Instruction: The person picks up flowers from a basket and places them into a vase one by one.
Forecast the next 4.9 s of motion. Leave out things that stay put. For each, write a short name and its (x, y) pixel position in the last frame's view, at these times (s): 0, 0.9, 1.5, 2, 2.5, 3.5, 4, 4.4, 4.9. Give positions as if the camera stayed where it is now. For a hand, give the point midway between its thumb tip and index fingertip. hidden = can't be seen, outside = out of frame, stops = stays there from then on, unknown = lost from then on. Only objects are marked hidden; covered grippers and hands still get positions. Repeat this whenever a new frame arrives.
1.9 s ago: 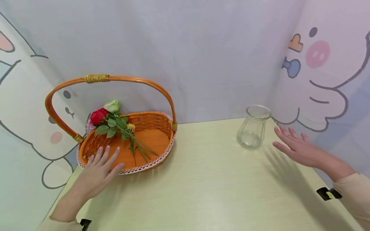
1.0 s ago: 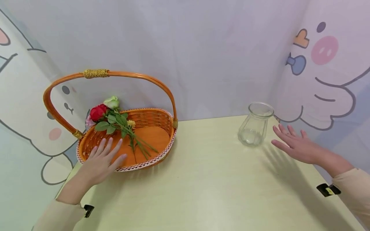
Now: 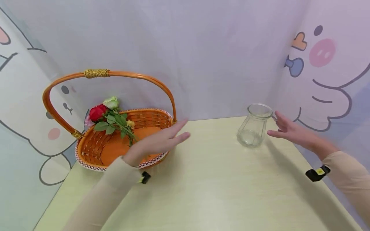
clear glass vase: (254, 126) (254, 126) (253, 125) (254, 125) (253, 125) (242, 129) (229, 133) (221, 140) (216, 148)
left hand: (189, 125) (247, 125) (254, 124) (252, 122) (251, 122) (239, 126) (226, 132) (217, 139) (212, 148)
right hand: (277, 121) (271, 123) (267, 120) (262, 125) (262, 126) (250, 129) (237, 133) (228, 141) (222, 148)

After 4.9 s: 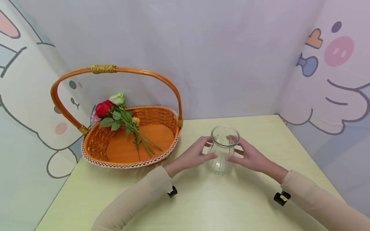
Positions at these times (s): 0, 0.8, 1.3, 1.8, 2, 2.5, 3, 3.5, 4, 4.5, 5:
left hand: (218, 148) (217, 148) (204, 146) (167, 118) (151, 111) (128, 113) (121, 119) stops

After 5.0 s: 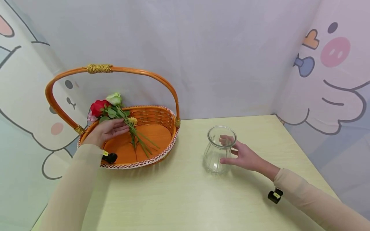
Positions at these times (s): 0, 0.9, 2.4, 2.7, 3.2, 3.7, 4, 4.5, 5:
large red rose: (119, 116) (121, 115) (135, 109) (140, 109) (148, 107) (156, 106) (158, 105) (167, 108) (179, 109)
left hand: (121, 120) (124, 116) (137, 106) (142, 106) (148, 103) (154, 102) (157, 101) (171, 107) (181, 108)

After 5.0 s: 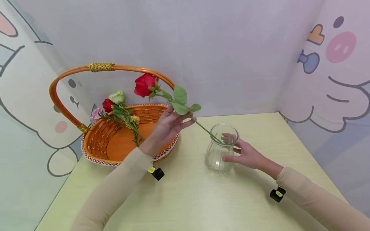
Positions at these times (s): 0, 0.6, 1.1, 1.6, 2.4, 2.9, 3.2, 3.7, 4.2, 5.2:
large red rose: (180, 107) (194, 112) (204, 111) (214, 111) (231, 115) (238, 117) stops
left hand: (183, 106) (201, 112) (209, 111) (219, 111) (235, 120) (235, 119) (235, 120) (231, 118) (206, 113) (134, 111)

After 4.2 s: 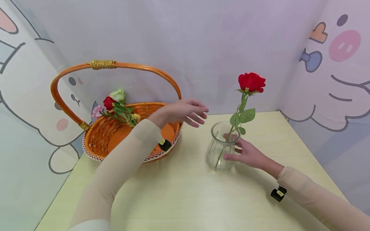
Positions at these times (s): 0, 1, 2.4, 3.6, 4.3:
pale green-white rose: (125, 108) (125, 108) (125, 108) (129, 108) (135, 109)
left hand: (208, 111) (135, 109) (130, 115) (136, 114) (138, 110)

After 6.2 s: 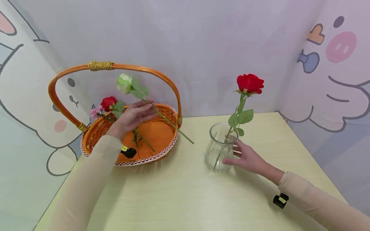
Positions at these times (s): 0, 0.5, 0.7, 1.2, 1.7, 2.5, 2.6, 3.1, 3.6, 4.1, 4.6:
pale green-white rose: (150, 105) (156, 104) (156, 103) (157, 103) (159, 102) (172, 104) (174, 104) (182, 107) (193, 107) (201, 107) (209, 103)
left hand: (150, 104) (155, 103) (155, 102) (156, 101) (162, 103) (177, 107) (178, 107) (185, 107) (197, 107) (206, 102) (217, 100)

